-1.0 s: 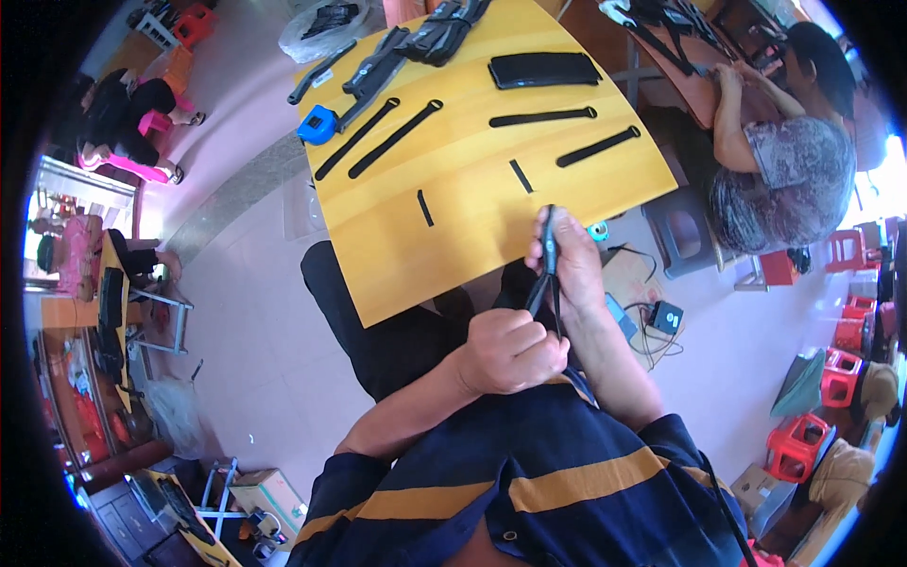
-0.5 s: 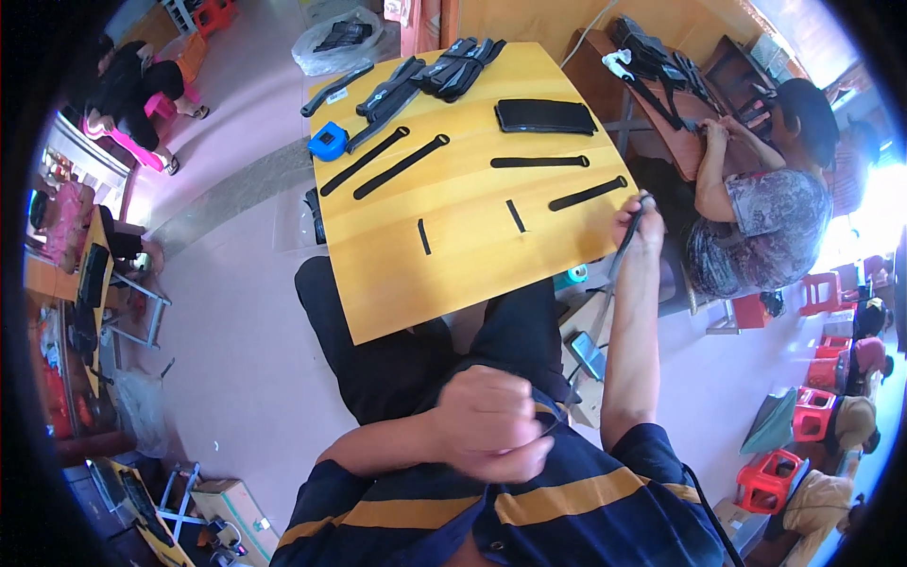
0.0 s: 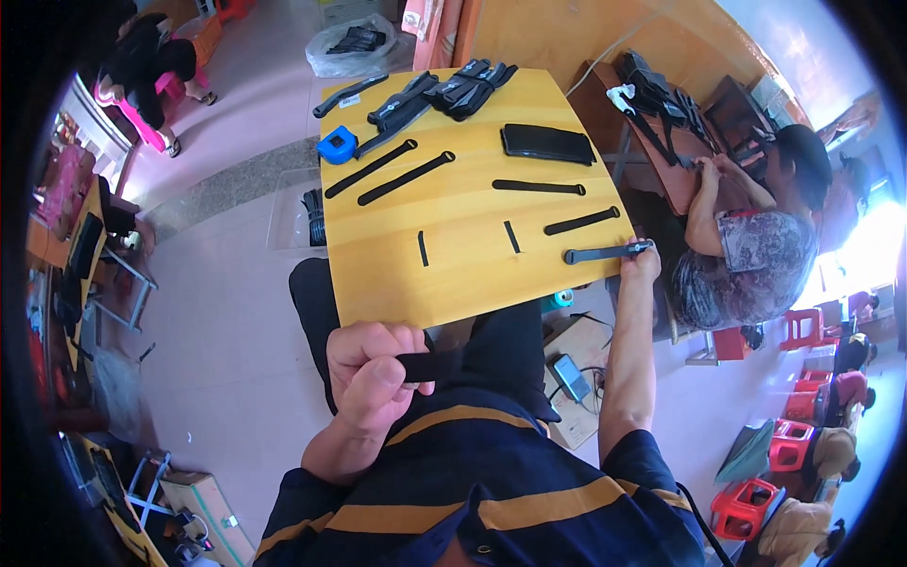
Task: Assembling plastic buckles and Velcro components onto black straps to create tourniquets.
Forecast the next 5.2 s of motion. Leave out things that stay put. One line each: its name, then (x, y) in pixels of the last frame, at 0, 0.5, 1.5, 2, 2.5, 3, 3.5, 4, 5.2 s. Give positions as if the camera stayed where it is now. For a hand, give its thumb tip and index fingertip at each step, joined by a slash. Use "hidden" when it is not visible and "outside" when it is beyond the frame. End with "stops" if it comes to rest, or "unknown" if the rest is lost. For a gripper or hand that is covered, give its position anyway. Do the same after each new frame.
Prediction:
dark gray strap with white logo and buckle: (431, 366) (465, 341) (496, 283) (478, 241) (465, 225) stops
left hand: (393, 365)/(397, 385) (451, 307)/(451, 330) (439, 307)/(438, 317) (415, 248)/(413, 261) (407, 223)/(403, 231) (409, 229)/(402, 238) stops
right hand: (646, 241)/(646, 235) (582, 262)/(584, 236) (549, 255)/(535, 244) (540, 226)/(535, 233) (522, 213)/(523, 225) stops

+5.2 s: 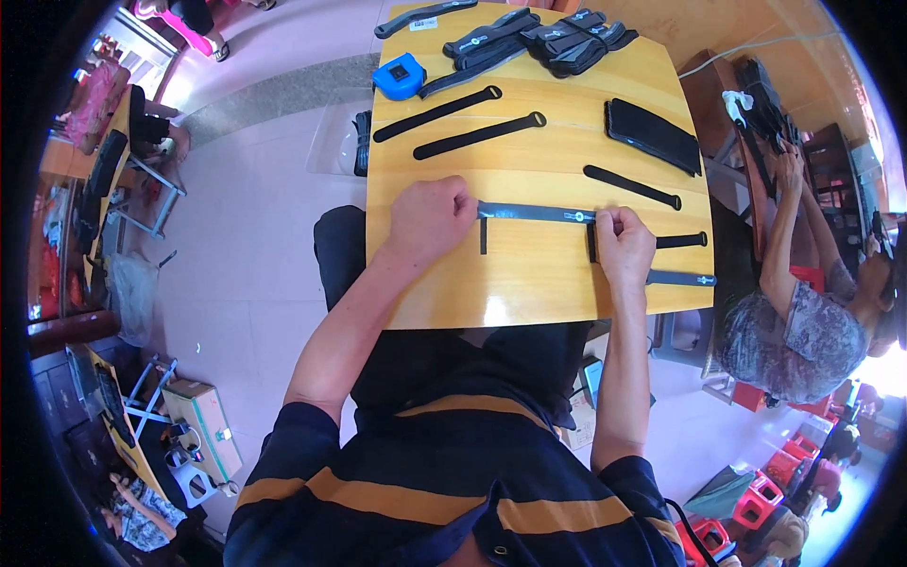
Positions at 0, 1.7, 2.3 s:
left hand: (469, 199)/(457, 206) (497, 166)/(503, 149) (498, 169)/(506, 152)
right hand: (604, 210)/(606, 219) (545, 163)/(554, 123) (594, 167)/(610, 131)

